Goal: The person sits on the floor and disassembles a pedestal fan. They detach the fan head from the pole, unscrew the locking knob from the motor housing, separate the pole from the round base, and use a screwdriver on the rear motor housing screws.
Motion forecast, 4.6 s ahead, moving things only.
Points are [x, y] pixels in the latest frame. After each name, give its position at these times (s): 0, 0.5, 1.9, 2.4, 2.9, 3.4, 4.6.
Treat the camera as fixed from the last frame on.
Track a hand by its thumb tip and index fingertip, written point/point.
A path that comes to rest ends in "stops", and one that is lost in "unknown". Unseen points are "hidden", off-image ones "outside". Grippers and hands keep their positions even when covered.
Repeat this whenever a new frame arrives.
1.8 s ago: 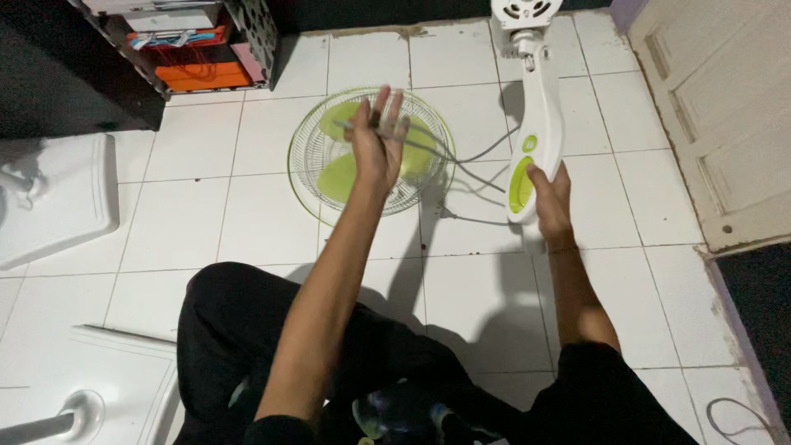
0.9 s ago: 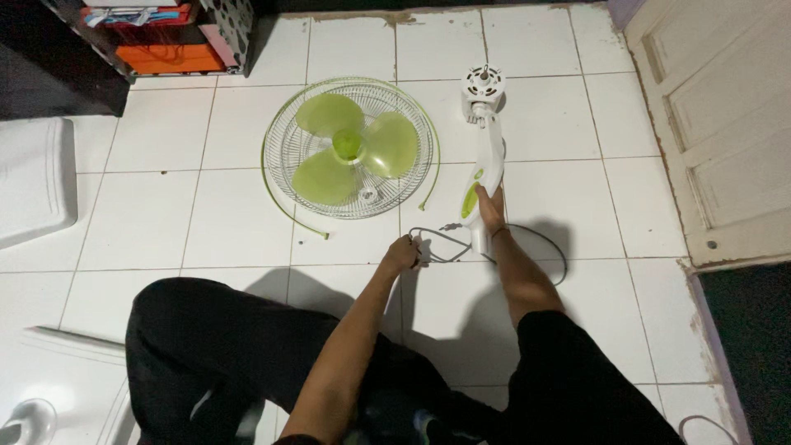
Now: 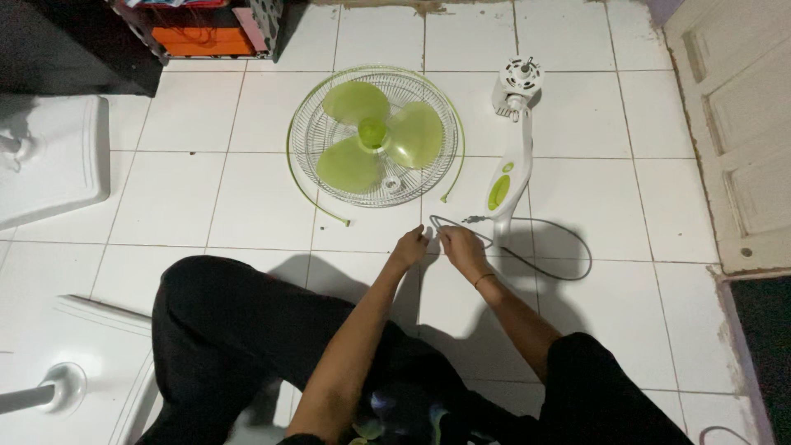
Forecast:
fan stand with square white base and pole: [62, 388] [62, 388] [62, 388] [62, 388] [62, 388] [67, 423] [117, 405]
green-handled screwdriver: hidden hidden [208, 338] [208, 338] [208, 338] [185, 349] hidden
left hand: [426, 237]/[423, 224] [409, 238]/[404, 227] [224, 285]/[224, 261] outside outside outside outside
right hand: [441, 234]/[442, 235] [440, 210]/[453, 206] [393, 235]/[422, 202] [145, 346]/[125, 305] [136, 377]/[132, 357] [184, 381]/[153, 377] [101, 372]/[97, 353]

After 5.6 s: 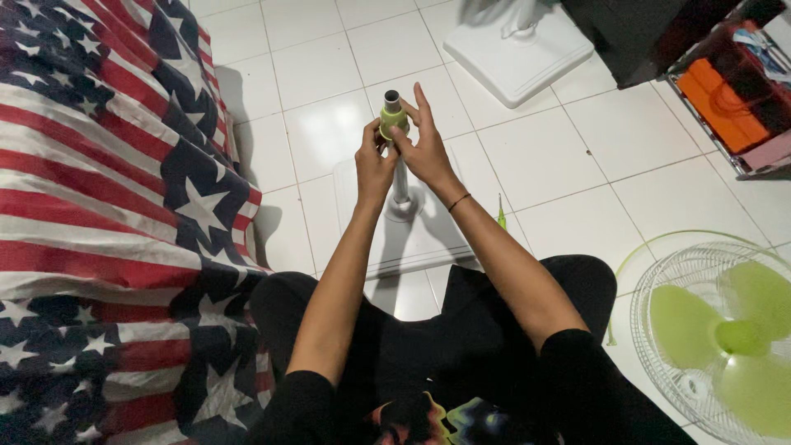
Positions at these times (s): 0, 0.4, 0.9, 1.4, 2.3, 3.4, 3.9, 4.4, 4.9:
left hand: [398, 142]/[382, 119] [403, 142]/[388, 123] [400, 145]/[388, 123] [402, 144]/[388, 123] [402, 145]/[388, 123] [403, 145]/[388, 123] [405, 145]/[389, 123] [405, 144]/[393, 128] [406, 143]/[395, 129]
right hand: [387, 133]/[415, 87] [397, 134]/[403, 95] [390, 136]/[407, 94] [398, 137]/[419, 91] [393, 139]/[411, 100] [386, 136]/[412, 95] [392, 134]/[401, 88] [394, 130]/[399, 95] [396, 133]/[400, 104]

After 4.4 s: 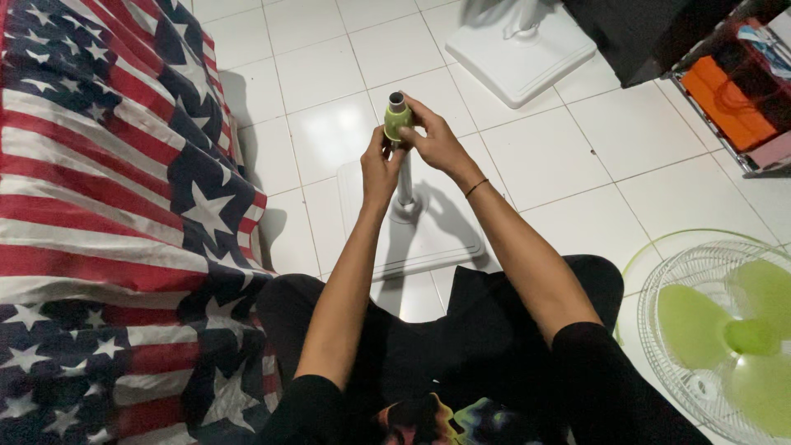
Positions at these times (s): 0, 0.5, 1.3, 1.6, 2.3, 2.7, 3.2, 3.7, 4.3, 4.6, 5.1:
fan stand with square white base and pole: [407, 205] [407, 206] [407, 206] [407, 207] [406, 206] [407, 207] [405, 207] [406, 207] [407, 208] [419, 192] [419, 192]
green pole locking collar: [397, 120] [399, 121] [399, 120] [398, 120] [398, 117] [399, 117] [397, 119] [397, 118] [418, 95] [475, 132] [707, 279]
left hand: [405, 145]/[394, 129] [406, 145]/[396, 131] [404, 150]/[395, 132] [403, 149]/[395, 133] [400, 146]/[395, 133] [402, 148]/[394, 132] [404, 147]/[395, 130] [405, 147]/[394, 132] [412, 147]/[394, 130] [413, 161]/[402, 126] [656, 251]/[664, 240]
right hand: [394, 131]/[399, 97] [396, 134]/[400, 106] [392, 129]/[394, 102] [386, 131]/[394, 108] [388, 132]/[399, 104] [384, 136]/[401, 105] [396, 130]/[411, 76] [392, 129]/[398, 98] [419, 107]/[426, 74] [467, 145]/[482, 114] [681, 283]/[715, 267]

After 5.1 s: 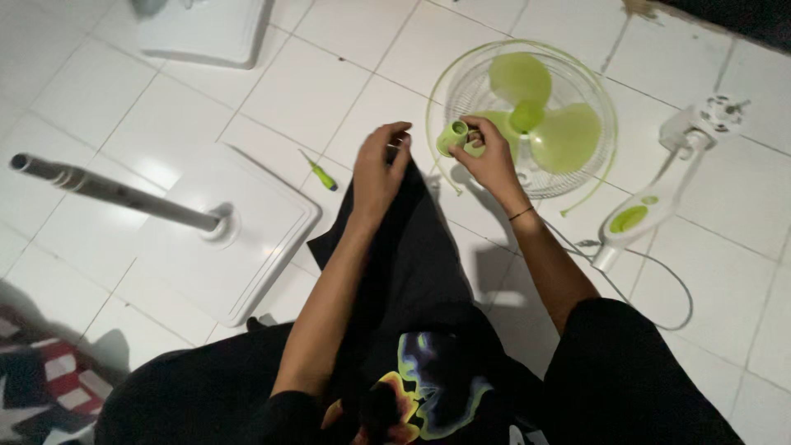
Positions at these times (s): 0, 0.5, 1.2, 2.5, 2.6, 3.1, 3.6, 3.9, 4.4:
fan stand with square white base and pole: [218, 225] [218, 225] [218, 225] [215, 246] [212, 247] [214, 247] [221, 245] stops
green pole locking collar: [455, 137] [506, 199] hidden [479, 241] [479, 241] [479, 241] [479, 241] hidden hidden
left hand: [406, 146]/[404, 132] [490, 220]/[489, 202] [483, 169]/[483, 152] [122, 212]/[103, 206] [122, 215]/[101, 206] [191, 264]/[148, 261] [254, 275]/[194, 273] stops
right hand: [452, 148]/[462, 118] [498, 207]/[515, 194] [485, 174]/[500, 155] [202, 237]/[195, 218] [193, 236]/[186, 214] [133, 241]/[118, 205] [93, 231]/[107, 229] [105, 239]/[110, 233] [62, 234]/[92, 225]

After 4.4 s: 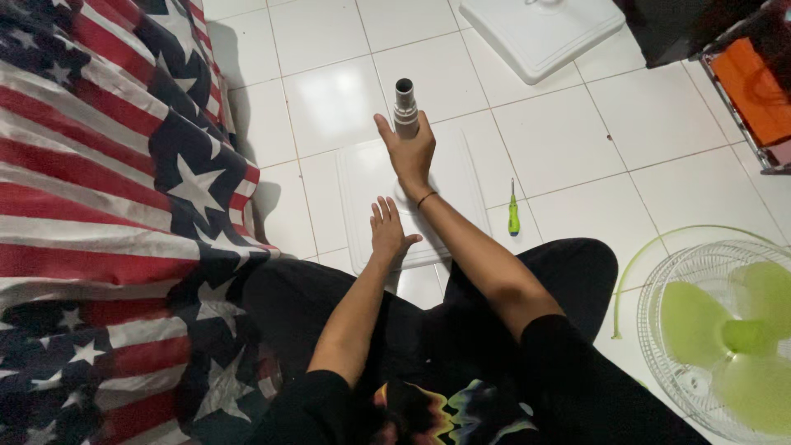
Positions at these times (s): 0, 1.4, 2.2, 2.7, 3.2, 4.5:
right hand: [380, 120]/[398, 128] [392, 147]/[396, 143] [399, 151]/[402, 140] [396, 142]/[402, 149] [394, 150]/[404, 147] [426, 178]/[439, 152]

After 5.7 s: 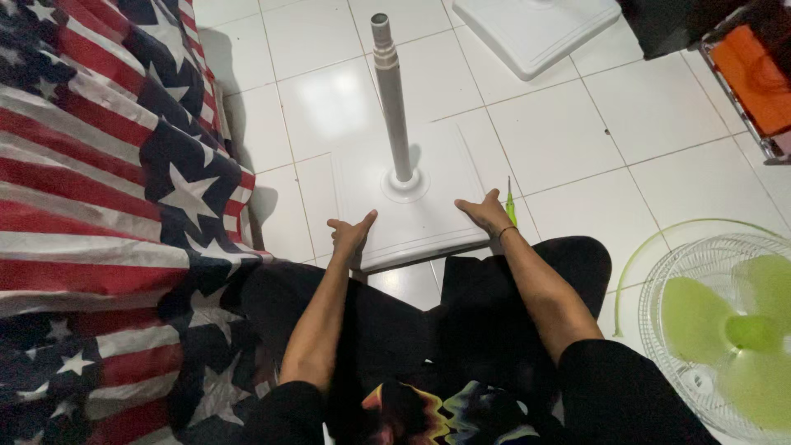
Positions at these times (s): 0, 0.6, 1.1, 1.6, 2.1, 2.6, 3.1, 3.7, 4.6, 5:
fan stand with square white base and pole: [404, 182] [403, 169] [400, 175] [395, 156] [389, 145] [393, 138] [395, 144] [417, 150] [414, 160] [414, 156]
left hand: [376, 215]/[327, 226] [350, 210]/[311, 219] [324, 200]/[319, 215] [286, 132]/[292, 162] [285, 138]/[292, 129] [296, 145]/[292, 129] [304, 161]/[302, 149] [263, 119]/[264, 126] [268, 119]/[268, 135] [272, 112]/[265, 126]
right hand: [455, 203]/[499, 192] [480, 194]/[497, 184] [469, 206]/[495, 172] [461, 148]/[474, 139] [450, 95]/[474, 88] [467, 119]/[476, 92] [472, 134]/[482, 121] [545, 87]/[556, 79] [530, 99]/[549, 106] [529, 95]/[551, 92]

